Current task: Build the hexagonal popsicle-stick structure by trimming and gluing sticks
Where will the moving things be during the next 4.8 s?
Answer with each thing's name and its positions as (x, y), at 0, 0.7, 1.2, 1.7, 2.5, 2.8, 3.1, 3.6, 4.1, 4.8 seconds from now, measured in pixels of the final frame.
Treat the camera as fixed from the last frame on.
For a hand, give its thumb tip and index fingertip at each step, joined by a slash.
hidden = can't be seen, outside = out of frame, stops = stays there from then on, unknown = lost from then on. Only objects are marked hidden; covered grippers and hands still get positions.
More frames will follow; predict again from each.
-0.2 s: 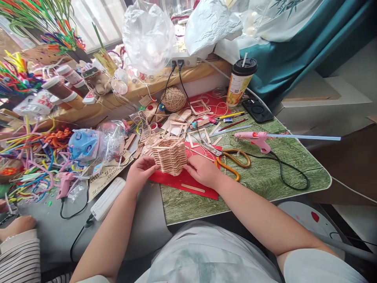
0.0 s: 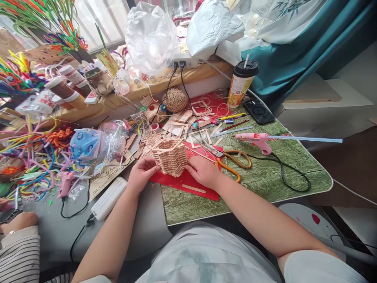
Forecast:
hexagonal popsicle-stick structure: (170, 156) (169, 158) (169, 166) (171, 165) (172, 169) (176, 169) stops
left hand: (159, 167)/(155, 162) (158, 167)/(155, 164) (159, 176)/(160, 170) (159, 174)/(162, 170) (174, 160)/(182, 147) (178, 163)/(186, 152) stops
right hand: (186, 166)/(189, 170) (185, 168)/(189, 172) (183, 179)/(183, 176) (185, 178)/(182, 176) (185, 158)/(179, 153) (185, 159)/(183, 156) (186, 159)/(183, 157) (184, 167)/(179, 167) (188, 176)/(190, 176) (185, 178)/(188, 177)

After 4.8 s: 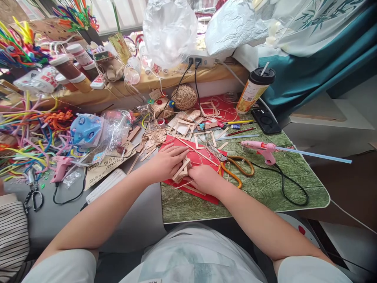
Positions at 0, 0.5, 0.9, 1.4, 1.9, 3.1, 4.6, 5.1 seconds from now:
thin twine strand: (185, 184) (184, 185) (184, 185) (180, 181) (189, 156) (208, 172) stops
right hand: (186, 178)/(189, 177) (186, 178)/(188, 177) (187, 179)/(188, 177) (184, 180)/(192, 186) (165, 178)/(164, 185) (190, 157)/(192, 159) stops

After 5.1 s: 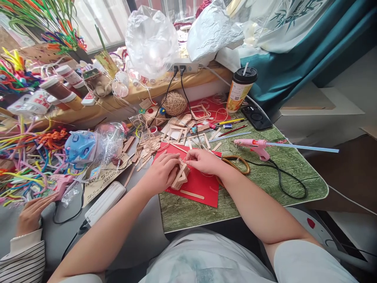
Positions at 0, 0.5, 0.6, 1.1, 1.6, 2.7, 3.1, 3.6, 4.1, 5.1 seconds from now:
left hand: (176, 168)/(182, 163) (179, 189)/(182, 164) (179, 195)/(183, 165) (178, 190)/(183, 166) (168, 165)/(174, 163) (176, 189)/(182, 164) (174, 187)/(181, 166) (172, 187)/(178, 164) (170, 181)/(174, 165) (167, 181)/(170, 166)
right hand: (186, 163)/(187, 163) (187, 163)/(187, 163) (186, 163)/(187, 164) (185, 164)/(187, 165) (185, 164)/(188, 164) (185, 163)/(186, 164) (184, 162)/(186, 164) (182, 161)/(184, 163) (179, 159)/(183, 161) (179, 157)/(184, 161)

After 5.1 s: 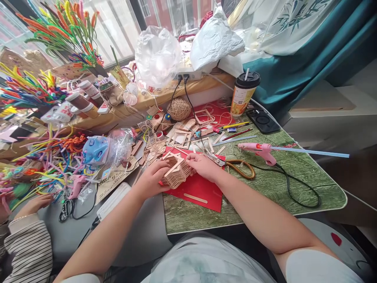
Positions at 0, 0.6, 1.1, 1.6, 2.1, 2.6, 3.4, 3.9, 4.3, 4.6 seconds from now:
hexagonal popsicle-stick structure: (176, 171) (176, 170) (174, 170) (175, 170) (175, 173) (176, 174) (174, 170) (174, 169) (178, 168) (184, 170)
thin twine strand: hidden hidden hidden hidden hidden hidden hidden hidden (208, 177) (201, 165)
left hand: (171, 183)/(173, 169) (171, 180)/(172, 165) (170, 179)/(170, 170) (170, 179)/(172, 163) (169, 184)/(176, 161) (173, 188)/(180, 162) (167, 184)/(175, 158) (168, 182)/(175, 156) (177, 182)/(180, 156) (182, 181)/(186, 161)
right hand: (182, 161)/(187, 164) (182, 162)/(187, 165) (182, 163)/(186, 166) (182, 164)/(185, 167) (182, 166)/(186, 168) (183, 167)/(186, 169) (187, 163)/(186, 166) (194, 171)/(189, 174) (188, 194)/(187, 196) (190, 193)/(189, 198)

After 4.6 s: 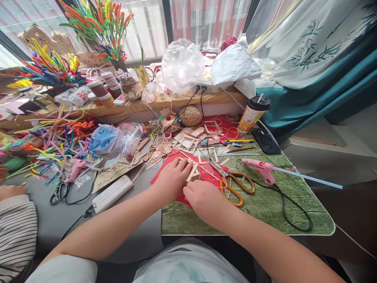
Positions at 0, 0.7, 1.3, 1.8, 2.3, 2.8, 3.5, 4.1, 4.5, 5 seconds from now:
hexagonal popsicle-stick structure: (188, 173) (188, 181) (187, 181) (189, 180) (190, 177) (191, 178) (191, 178) (190, 181) stops
thin twine strand: (206, 171) hidden hidden hidden (203, 180) (207, 189) (202, 188) hidden hidden hidden
left hand: (185, 183)/(192, 165) (185, 196)/(193, 169) (188, 194)/(192, 166) (188, 194)/(193, 165) (186, 193)/(192, 165) (187, 192)/(192, 166) (188, 193)/(192, 166) (188, 194)/(193, 166) (195, 198)/(194, 168) (193, 193)/(193, 168)
right hand: (192, 197)/(190, 201) (191, 180)/(192, 183) (191, 183)/(194, 185) (190, 194)/(193, 199) (195, 215)/(197, 220) (193, 220)/(192, 225) (193, 211)/(189, 214) (191, 181)/(193, 186) stops

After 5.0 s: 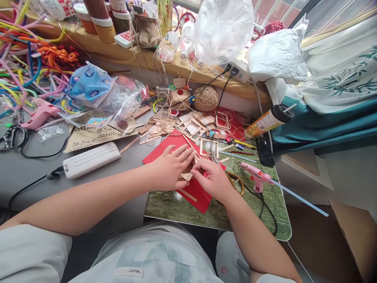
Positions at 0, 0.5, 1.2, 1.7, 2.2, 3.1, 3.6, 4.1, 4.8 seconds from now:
left hand: (189, 182)/(195, 156) (192, 182)/(195, 155) (191, 182)/(195, 155) (191, 180)/(194, 154) (190, 174)/(193, 155) (190, 173)/(196, 154) (190, 178)/(196, 158) (188, 182)/(199, 157) (183, 182)/(196, 156)
right hand: (192, 170)/(195, 176) (198, 165)/(199, 168) (199, 159)/(202, 160) (202, 156)/(202, 157) (201, 156)/(200, 157) (201, 154)/(201, 156) (201, 155)/(201, 158) (200, 155)/(200, 159) (199, 156)/(200, 161)

